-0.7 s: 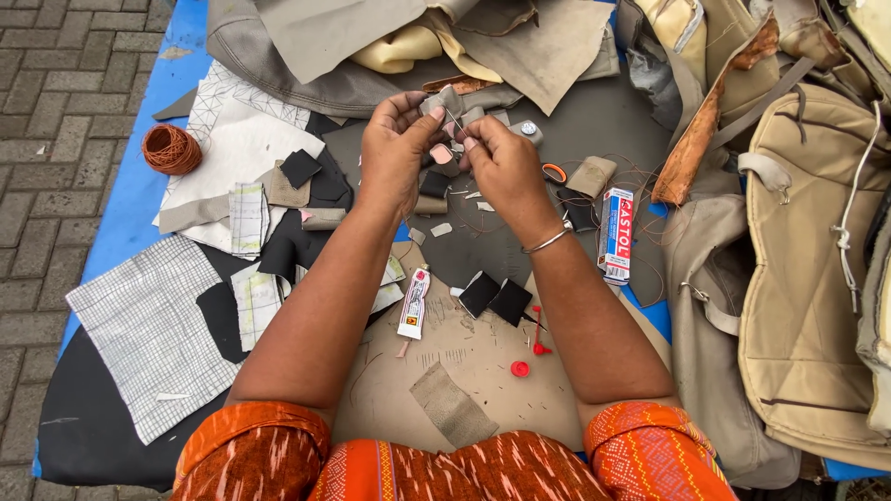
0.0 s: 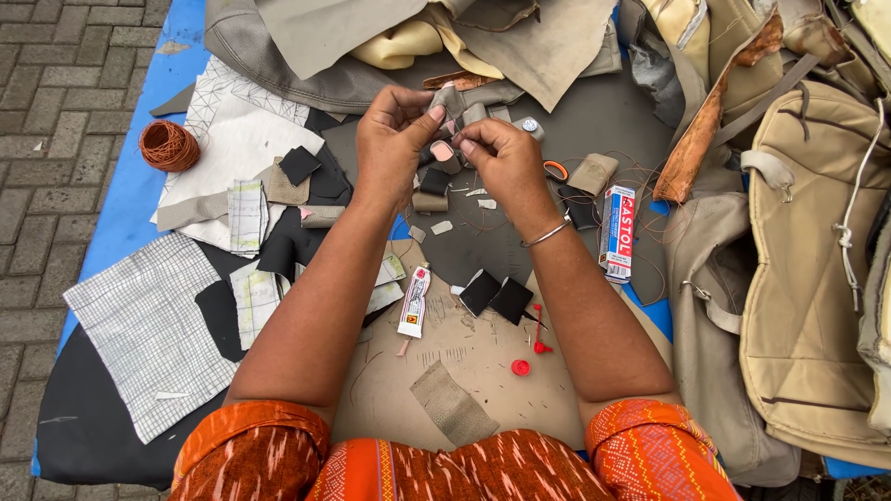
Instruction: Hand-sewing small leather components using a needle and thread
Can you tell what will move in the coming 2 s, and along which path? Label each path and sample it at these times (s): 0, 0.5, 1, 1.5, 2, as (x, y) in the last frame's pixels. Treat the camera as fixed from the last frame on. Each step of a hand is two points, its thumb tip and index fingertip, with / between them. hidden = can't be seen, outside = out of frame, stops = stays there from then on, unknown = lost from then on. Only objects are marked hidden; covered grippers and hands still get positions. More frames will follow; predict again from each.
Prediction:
small grey leather piece with pink lining: (445, 103) (457, 116) (468, 143) stops
left hand: (441, 110)/(430, 103) (446, 123)/(445, 114) (457, 151)/(457, 148) (455, 155)/(454, 152) (455, 156)/(453, 154)

